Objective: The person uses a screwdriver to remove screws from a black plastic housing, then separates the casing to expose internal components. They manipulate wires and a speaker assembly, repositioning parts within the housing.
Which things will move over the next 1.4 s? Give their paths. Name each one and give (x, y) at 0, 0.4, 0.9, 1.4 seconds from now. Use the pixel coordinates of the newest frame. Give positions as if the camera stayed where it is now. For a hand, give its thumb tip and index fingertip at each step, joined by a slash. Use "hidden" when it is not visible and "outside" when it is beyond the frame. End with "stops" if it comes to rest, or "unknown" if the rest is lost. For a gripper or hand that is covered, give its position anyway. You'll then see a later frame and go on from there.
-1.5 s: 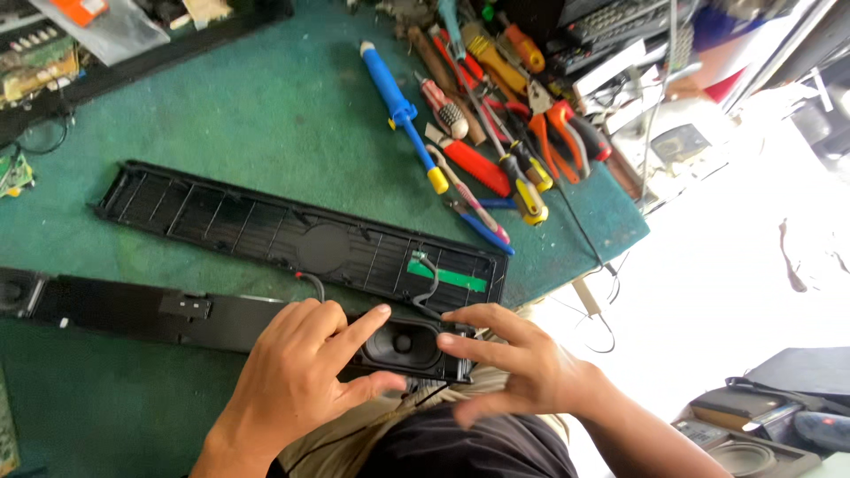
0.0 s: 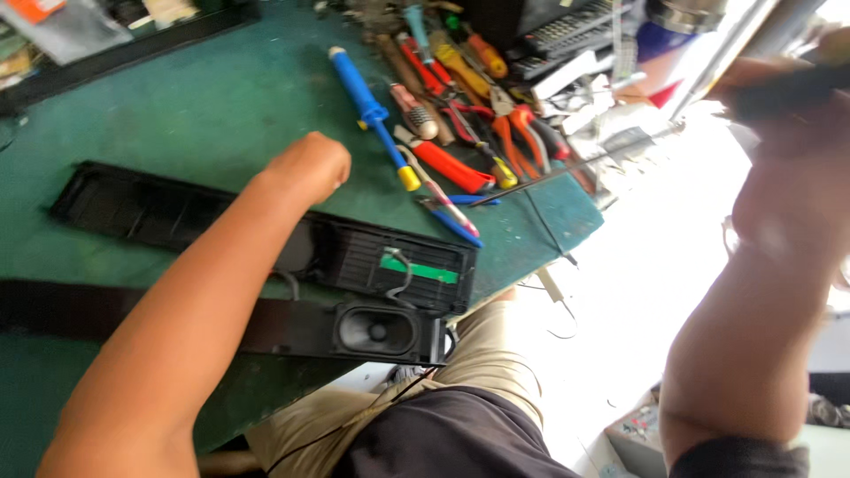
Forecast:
long screwdriver with black and yellow handle: (737, 104) (601, 97) (560, 89) (583, 87)
left hand: (331, 185)/(328, 187) (317, 182)/(328, 186) (316, 196)/(323, 196) (316, 183)/(318, 196)
right hand: (779, 138)/(772, 74) (624, 46)/(647, 29) (532, 152)/(528, 132) (545, 153)/(542, 133)

